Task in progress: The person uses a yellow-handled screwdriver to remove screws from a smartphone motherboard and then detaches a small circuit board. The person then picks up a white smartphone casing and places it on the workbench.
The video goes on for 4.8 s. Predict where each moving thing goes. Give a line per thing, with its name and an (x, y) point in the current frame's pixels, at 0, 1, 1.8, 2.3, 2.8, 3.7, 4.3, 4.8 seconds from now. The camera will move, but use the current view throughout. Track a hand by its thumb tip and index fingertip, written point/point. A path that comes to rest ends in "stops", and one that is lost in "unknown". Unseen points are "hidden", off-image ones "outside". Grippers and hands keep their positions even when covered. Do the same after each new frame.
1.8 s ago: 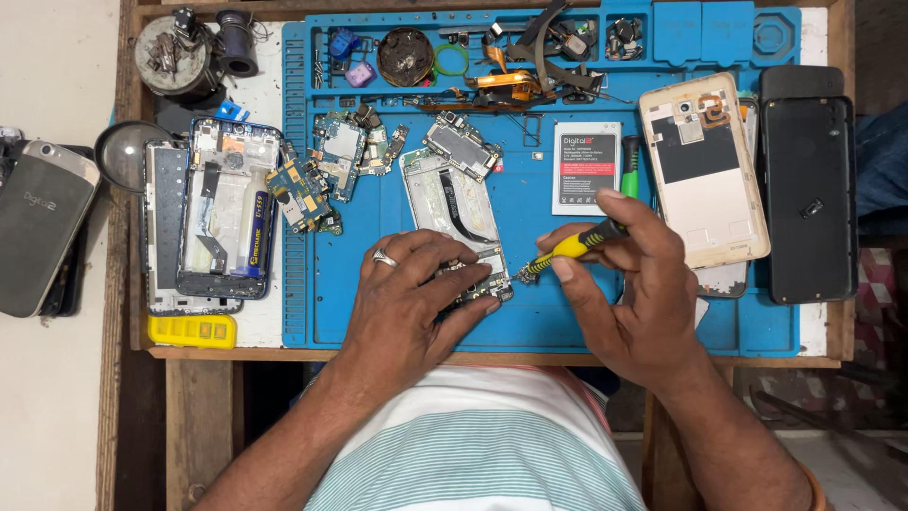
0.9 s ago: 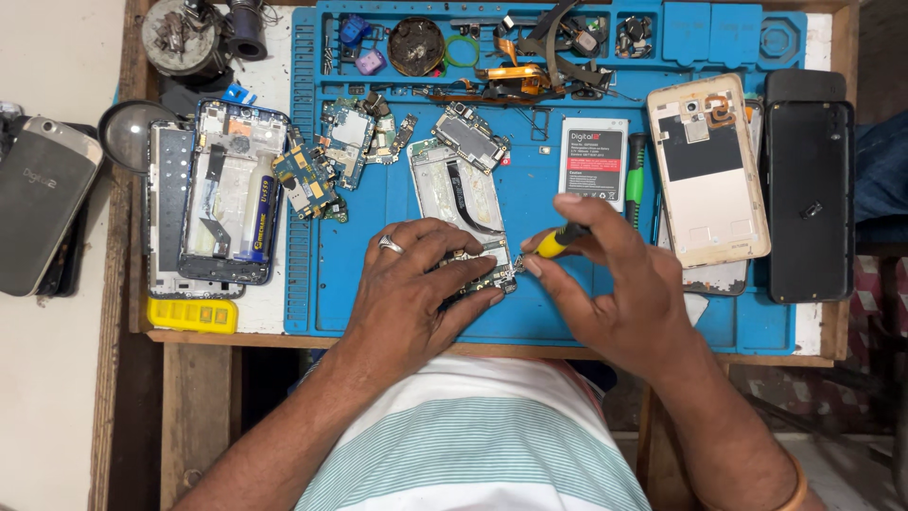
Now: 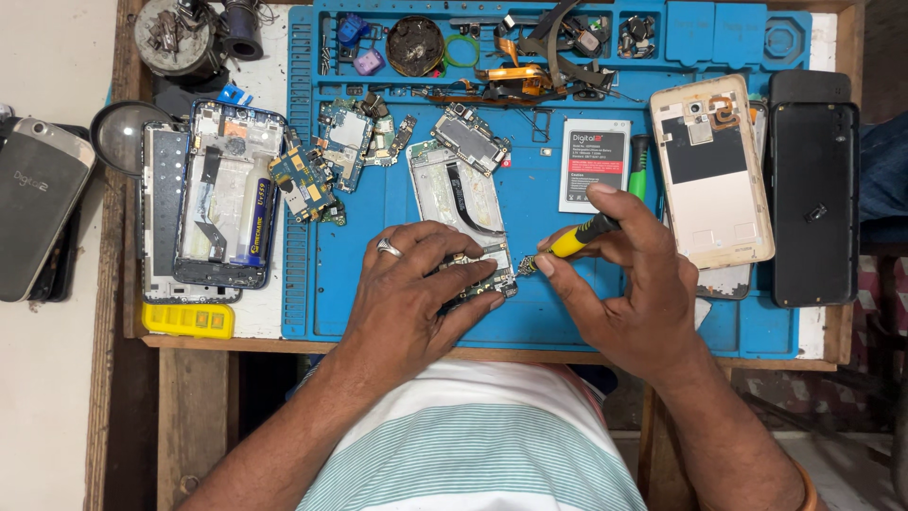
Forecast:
yellow-handled screwdriver: (572, 243) (558, 271) (558, 272) (563, 259) (569, 252) (572, 244) (554, 268) (534, 288)
motherboard with large grey shield: (470, 138) (470, 138) (470, 138) (470, 138) (470, 138) (470, 138) (470, 138) (498, 172)
left hand: (496, 305)/(489, 274) (475, 324)/(487, 292) (480, 308)/(486, 276) (481, 306)/(487, 275) (486, 308)/(489, 276) (483, 306)/(490, 272) (483, 307)/(486, 274) (512, 211)/(508, 147)
right hand: (549, 257)/(602, 192) (549, 283)/(581, 230) (544, 283)/(578, 241) (542, 269)/(588, 228) (545, 264)/(596, 207) (535, 267)/(595, 199) (531, 281)/(566, 238) (522, 294)/(544, 278)

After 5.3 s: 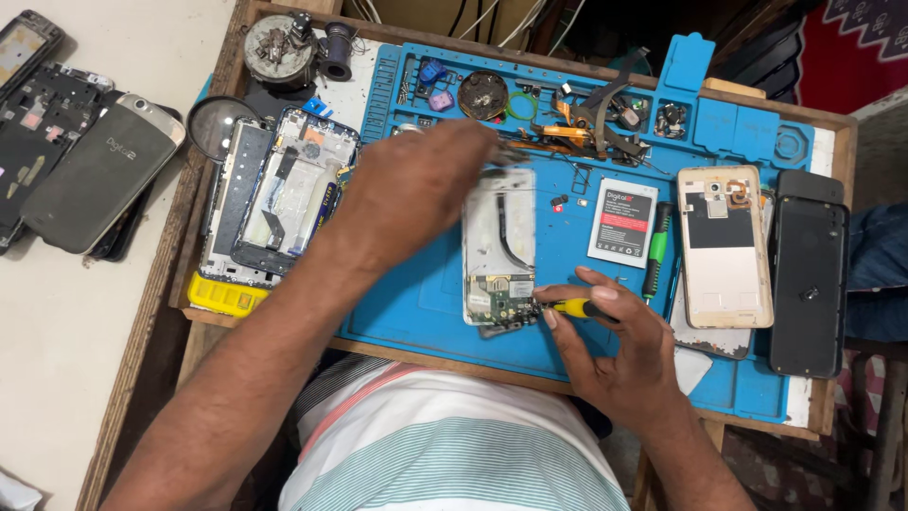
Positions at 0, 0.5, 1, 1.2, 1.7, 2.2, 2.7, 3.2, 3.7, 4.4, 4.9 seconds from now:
yellow-handled screwdriver: (573, 307) (579, 303) (578, 299) (581, 298) (582, 302) (586, 298) (585, 294) (585, 297) (591, 292) (589, 286) (611, 272)
motherboard with large grey shield: (501, 153) (412, 150) (421, 191) stops
blue circuit board with gold patches: (332, 202) (332, 202) (332, 202) (332, 202) (332, 202) (380, 210) (370, 188) stops
left hand: (475, 170)/(481, 151) (407, 193)/(401, 176) (497, 330)/(481, 259) (495, 326)/(485, 259) (472, 157)/(470, 154) (418, 155)/(404, 139) (347, 196)/(369, 157) (495, 318)/(494, 272) (501, 333)/(497, 304) (504, 329)/(502, 302) (508, 336)/(504, 305)
right hand: (552, 316)/(590, 290) (556, 311)/(603, 278) (548, 308)/(609, 271) (551, 305)/(611, 269) (552, 311)/(616, 271) (557, 306)/(621, 262) (556, 304)/(624, 259) (558, 307)/(618, 260) (548, 317)/(621, 263) (556, 302)/(614, 248) (581, 289)/(645, 225)

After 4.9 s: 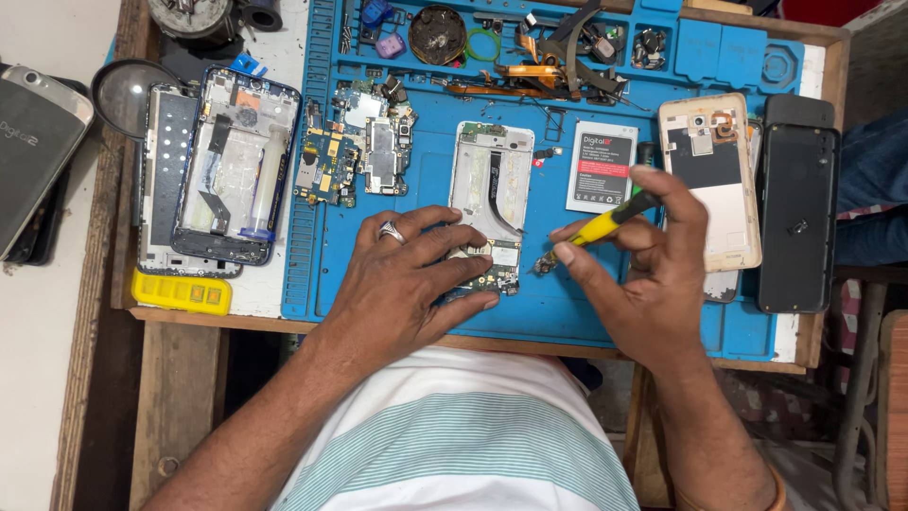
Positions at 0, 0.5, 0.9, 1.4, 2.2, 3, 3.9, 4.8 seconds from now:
yellow-handled screwdriver: (597, 229) (591, 229) (591, 226) (588, 227) (586, 229) (557, 246) stops
right hand: (566, 250)/(631, 174) (563, 250)/(627, 174) (562, 248)/(628, 169) (560, 248)/(627, 168) (556, 253)/(618, 175) (526, 260)/(581, 203) (519, 264)/(581, 198) (528, 265)/(573, 198)

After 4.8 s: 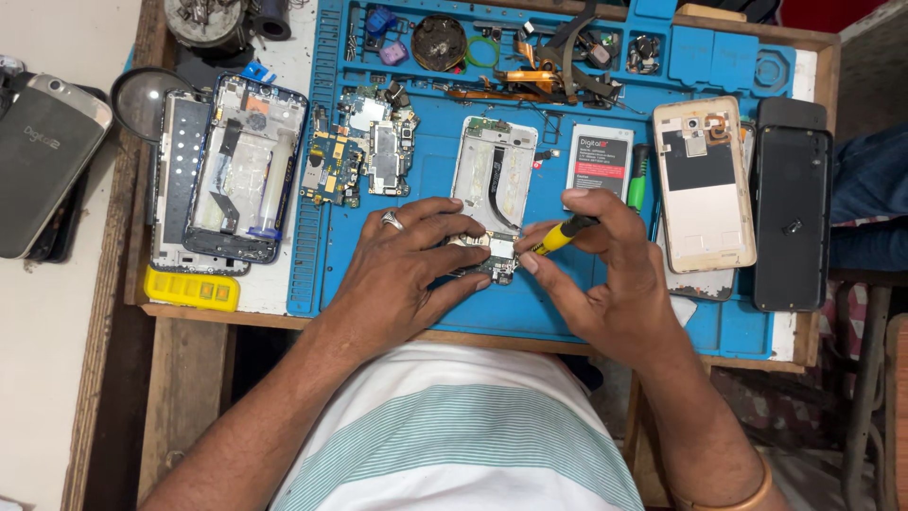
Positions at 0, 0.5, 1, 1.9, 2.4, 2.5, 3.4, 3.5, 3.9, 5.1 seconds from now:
yellow-handled screwdriver: (556, 238) (557, 243) (585, 223) (580, 227) (578, 229) (577, 230) (553, 242) (548, 242) (545, 247) (553, 241)
right hand: (527, 261)/(569, 193) (530, 268)/(567, 207) (555, 242)/(621, 167) (547, 239)/(620, 182) (547, 243)/(616, 184) (542, 242)/(612, 183) (516, 253)/(579, 198) (526, 261)/(572, 210) (503, 266)/(559, 212) (523, 262)/(566, 201)

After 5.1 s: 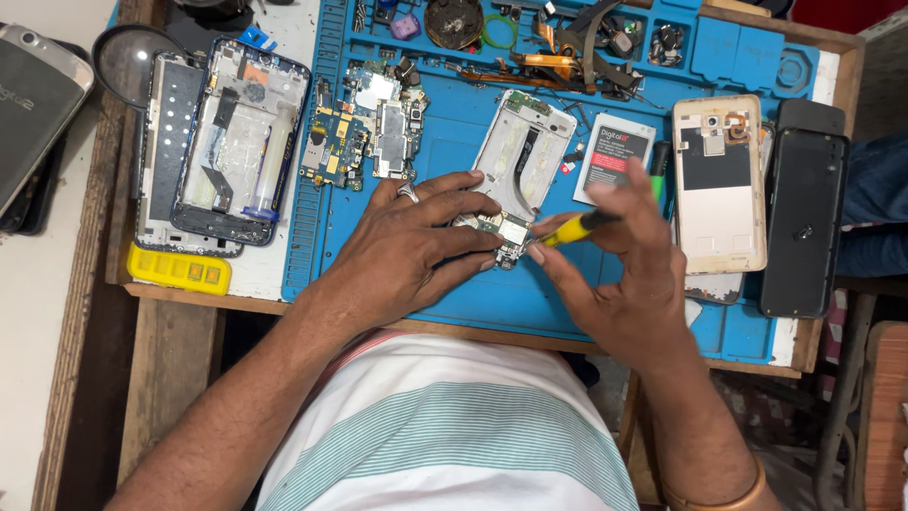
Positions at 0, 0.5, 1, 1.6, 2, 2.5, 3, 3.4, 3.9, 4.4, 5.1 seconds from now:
yellow-handled screwdriver: (572, 230) (568, 227) (573, 229) (576, 221) (571, 222) (608, 206) (585, 212) (586, 216) (583, 216) (580, 217) (563, 231)
right hand: (536, 251)/(592, 189) (533, 252)/(597, 184) (533, 245)/(604, 187) (540, 252)/(608, 178) (524, 257)/(599, 179) (564, 232)/(656, 154) (546, 240)/(629, 156) (547, 243)/(627, 163) (545, 243)/(630, 167) (545, 245)/(612, 171) (534, 263)/(581, 194)

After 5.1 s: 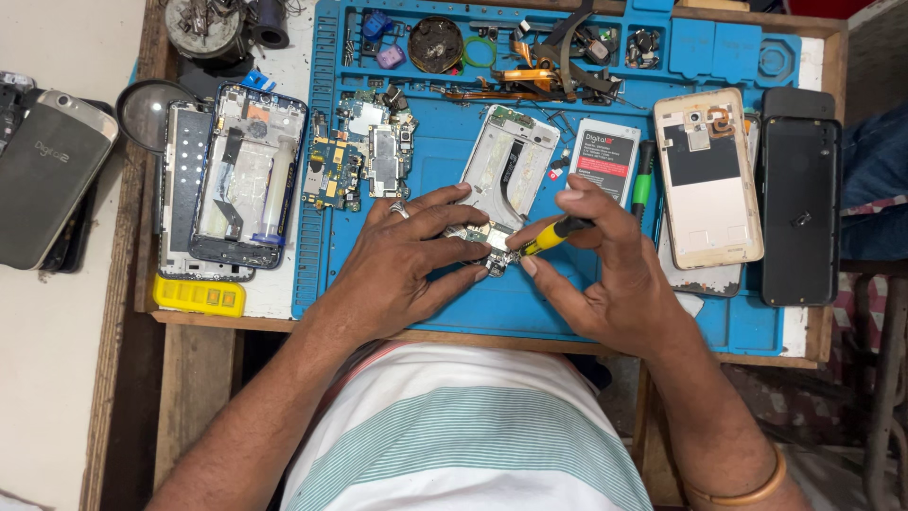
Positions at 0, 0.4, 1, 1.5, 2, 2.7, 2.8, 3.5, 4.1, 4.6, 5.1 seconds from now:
yellow-handled screwdriver: (549, 237) (542, 242) (556, 234) (546, 240) (553, 233) (563, 243) (580, 232) (585, 191) (574, 185) stops
opened white smartphone chassis: (502, 186) (502, 186) (502, 186) (502, 186) (502, 186) (502, 186) (502, 186) (502, 186) (492, 196) (494, 201) (498, 204)
small narrow dark circuit board: (494, 267) (494, 267) (494, 267) (494, 267) (494, 267) (487, 265) (476, 260) (547, 288) (518, 292) (494, 296) hidden
left hand: (480, 282)/(482, 261) (480, 280)/(484, 259) (479, 280)/(480, 259) (478, 279)/(482, 258) (479, 280)/(481, 257) (479, 274)/(481, 251) (479, 274)/(480, 247) (535, 321)/(537, 270) (455, 281)/(445, 222) (449, 277)/(447, 232) (448, 285)/(455, 238)
right hand: (526, 270)/(561, 200) (522, 270)/(547, 209) (522, 252)/(578, 195) (523, 260)/(554, 202) (517, 271)/(567, 203) (540, 263)/(587, 197) (543, 249)/(613, 174) (579, 223)/(577, 175) (485, 290)/(503, 241) (490, 281)/(503, 240) (475, 287)/(487, 240)

